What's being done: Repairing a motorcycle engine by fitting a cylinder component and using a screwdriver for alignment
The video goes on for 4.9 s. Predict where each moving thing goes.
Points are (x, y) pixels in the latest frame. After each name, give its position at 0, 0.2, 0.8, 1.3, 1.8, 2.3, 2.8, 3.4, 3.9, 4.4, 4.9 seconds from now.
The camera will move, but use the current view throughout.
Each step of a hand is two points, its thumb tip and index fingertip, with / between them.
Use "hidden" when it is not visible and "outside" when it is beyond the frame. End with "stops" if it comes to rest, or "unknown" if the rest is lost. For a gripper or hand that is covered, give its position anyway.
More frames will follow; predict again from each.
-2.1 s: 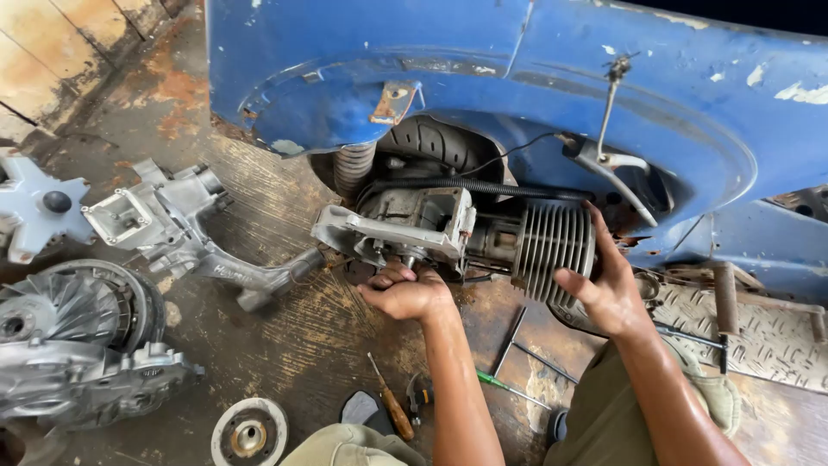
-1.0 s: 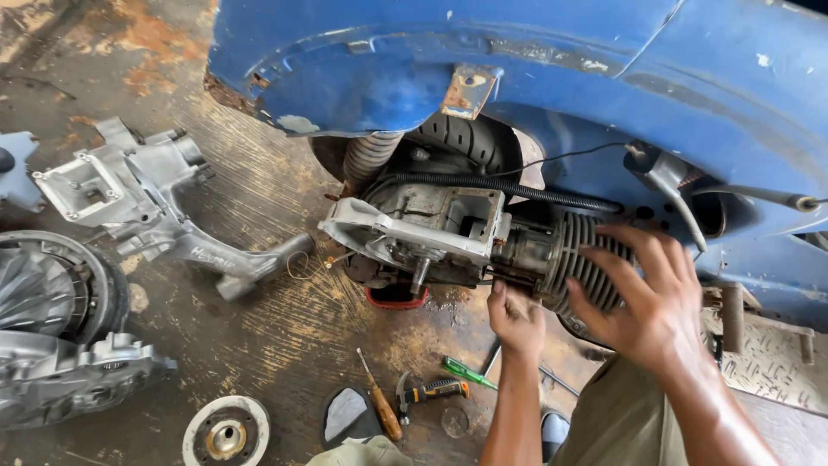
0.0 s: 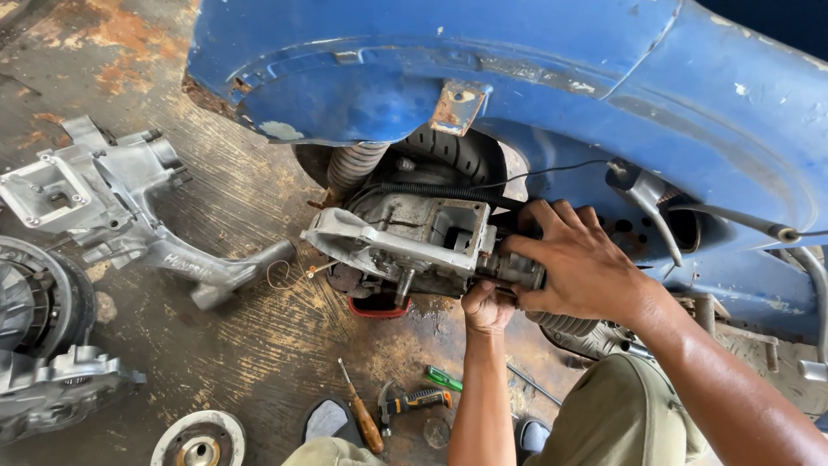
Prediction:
left hand: (487, 283)/(505, 265) (484, 280)/(506, 267) (481, 281)/(506, 268) (482, 279)/(509, 274) (483, 278)/(504, 260) (490, 279)/(502, 249) (489, 285)/(499, 253) (489, 285)/(498, 252) (485, 281)/(491, 255) (485, 284)/(493, 257) (489, 284)/(499, 267)
right hand: (526, 296)/(517, 252) (526, 297)/(514, 250) (525, 294)/(506, 253) (524, 292)/(507, 247) (523, 288)/(514, 249) (552, 324)/(605, 218) (556, 326)/(609, 223) (562, 328)/(613, 226) (563, 324)/(612, 225) (565, 326)/(615, 226) (573, 325)/(607, 227)

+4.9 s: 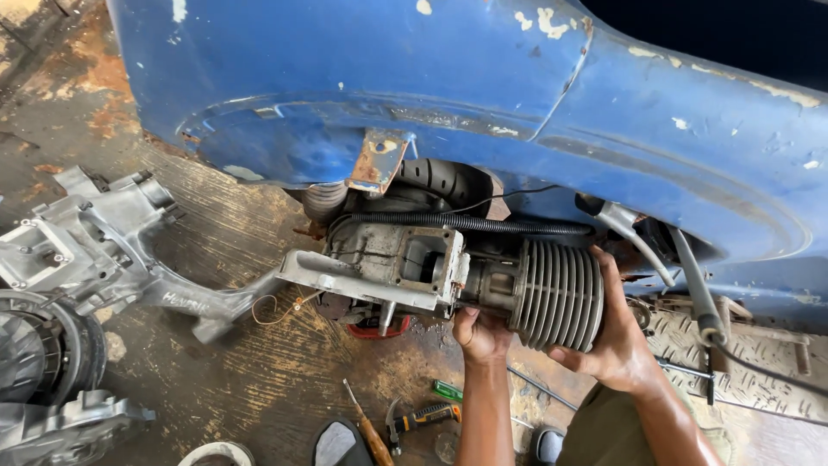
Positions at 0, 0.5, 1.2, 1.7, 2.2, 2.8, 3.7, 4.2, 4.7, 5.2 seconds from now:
left hand: (475, 306)/(484, 287) (466, 302)/(481, 271) (487, 292)/(483, 297) (481, 281)/(483, 284) (486, 275)/(490, 277) (478, 282)/(479, 278) (478, 276)/(484, 266) (473, 284)/(478, 282) (475, 279)/(475, 284) (461, 311)/(474, 332)
right hand: (556, 361)/(592, 247) (550, 363)/(599, 247) (563, 371)/(620, 258) (554, 375)/(611, 262) (555, 364)/(603, 256) (557, 373)/(606, 255) (548, 368)/(606, 252) (570, 366)/(613, 248) (568, 357)/(606, 247) (566, 350)/(616, 246)

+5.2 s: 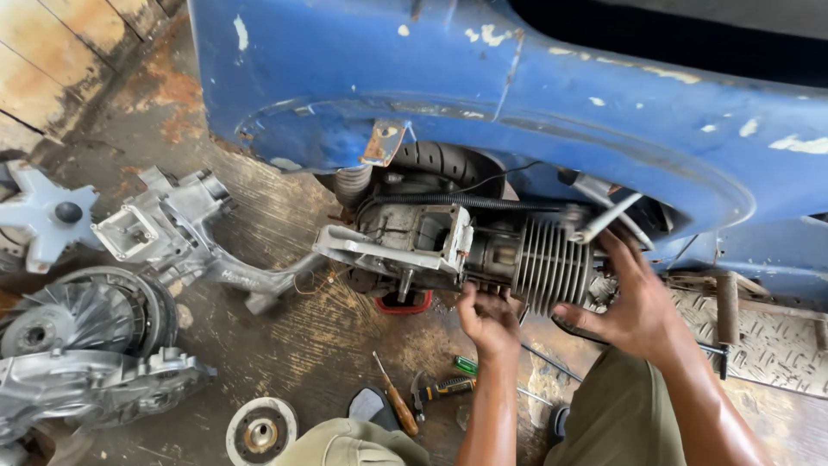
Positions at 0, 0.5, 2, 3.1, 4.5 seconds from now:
left hand: (469, 292)/(481, 311) (489, 284)/(488, 274) (487, 256)/(489, 254) (473, 254)/(482, 248) (500, 283)/(492, 274)
right hand: (557, 317)/(603, 226) (498, 273)/(493, 261) (545, 294)/(579, 208) (545, 291)/(577, 214) (503, 250)/(468, 245)

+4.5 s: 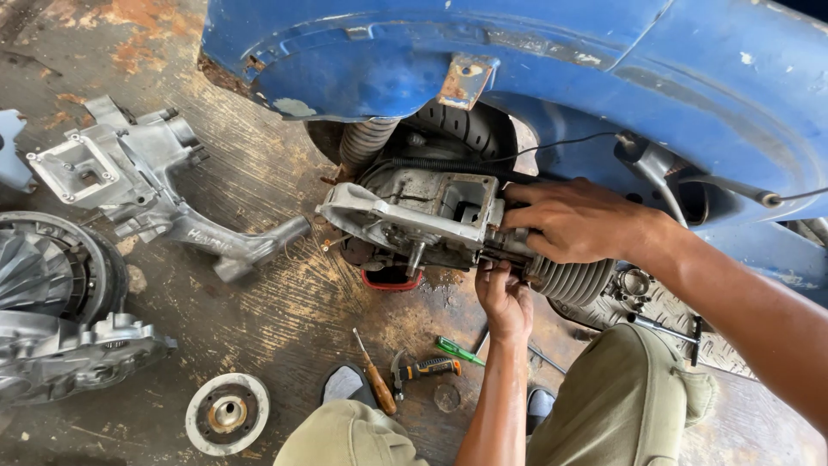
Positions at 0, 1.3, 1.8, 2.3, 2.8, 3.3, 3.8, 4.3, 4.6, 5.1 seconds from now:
finned metal engine cylinder: (571, 259) (574, 256) (572, 256) (577, 255) (579, 253) (577, 258) (579, 248) (575, 243) (574, 241) (566, 246)
left hand: (505, 270)/(496, 260) (494, 258)/(470, 259) (497, 252)/(473, 260) (497, 253)/(474, 262) (499, 252)/(475, 262) (497, 255)/(494, 234) (495, 245)/(505, 223) (494, 248)/(505, 225) (496, 249)/(507, 223) (487, 263)/(503, 237)
right hand: (537, 237)/(495, 227) (541, 231)/(507, 223) (541, 229)/(506, 222) (542, 232)/(511, 221) (544, 228)/(509, 219) (551, 229)/(521, 220) (543, 225)/(534, 216) (554, 260)/(606, 192) (567, 271)/(605, 205) (564, 281)/(597, 215)

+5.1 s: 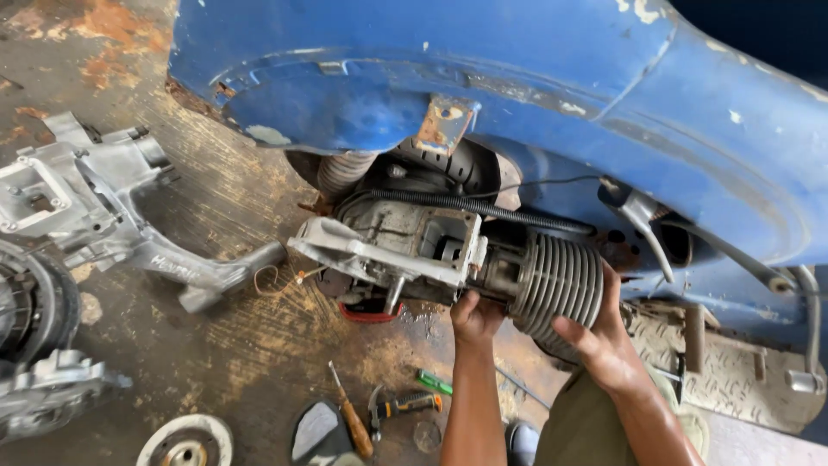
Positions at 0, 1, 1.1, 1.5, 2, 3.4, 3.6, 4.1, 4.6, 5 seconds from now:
finned metal engine cylinder: (556, 289) (564, 286) (565, 285) (565, 286) (562, 288) (561, 277) (564, 272) (562, 270) (561, 273) (556, 272)
left hand: (476, 296)/(492, 270) (487, 300)/(498, 277) (489, 299)/(499, 279) (492, 299)/(507, 277) (491, 298)/(508, 274) (474, 274)/(445, 272) (476, 270)/(442, 270) (474, 271)/(443, 270) (476, 269)/(443, 270) (472, 275)/(441, 275)
right hand: (555, 329)/(588, 255) (564, 330)/(587, 259) (563, 330)/(589, 257) (564, 331)/(588, 258) (564, 331)/(590, 258) (566, 305)/(593, 256) (571, 307)/(594, 248) (572, 304)/(592, 245) (567, 310)/(586, 249) (565, 301)/(587, 251)

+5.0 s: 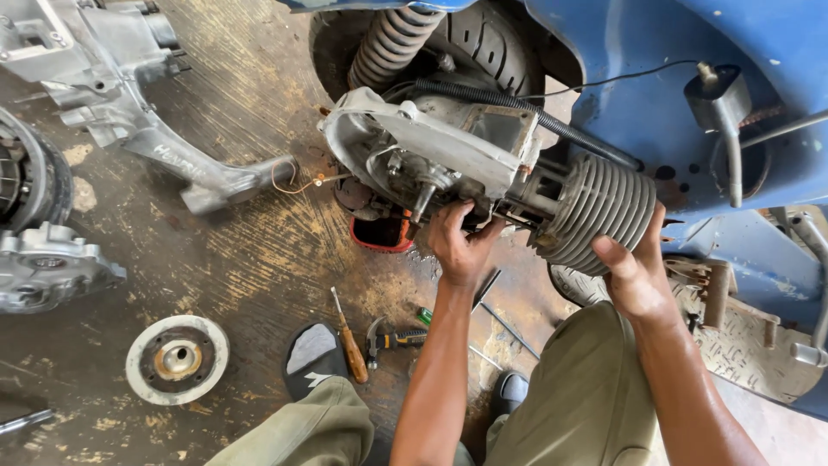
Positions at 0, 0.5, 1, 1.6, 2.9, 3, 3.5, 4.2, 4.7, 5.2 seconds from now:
finned metal engine cylinder: (595, 214) (598, 215) (591, 219) (593, 218) (597, 213) (598, 210) (598, 215) (607, 217) (613, 219) (624, 220)
left hand: (502, 211)/(471, 205) (500, 213)/(470, 204) (520, 239)/(509, 230) (514, 226)/(512, 206) (501, 222)/(515, 213) (503, 220)/(511, 210) (509, 220)/(522, 213) (523, 213)/(532, 198) (511, 240)/(500, 254) (478, 233)/(484, 264)
right hand: (602, 241)/(632, 196) (604, 249)/(627, 199) (590, 246)/(625, 198) (587, 243)/(622, 194) (593, 257)/(629, 191) (592, 257)/(629, 191) (592, 257)/(627, 193) (605, 261)/(639, 194) (610, 264)/(641, 193) (666, 231)/(698, 211)

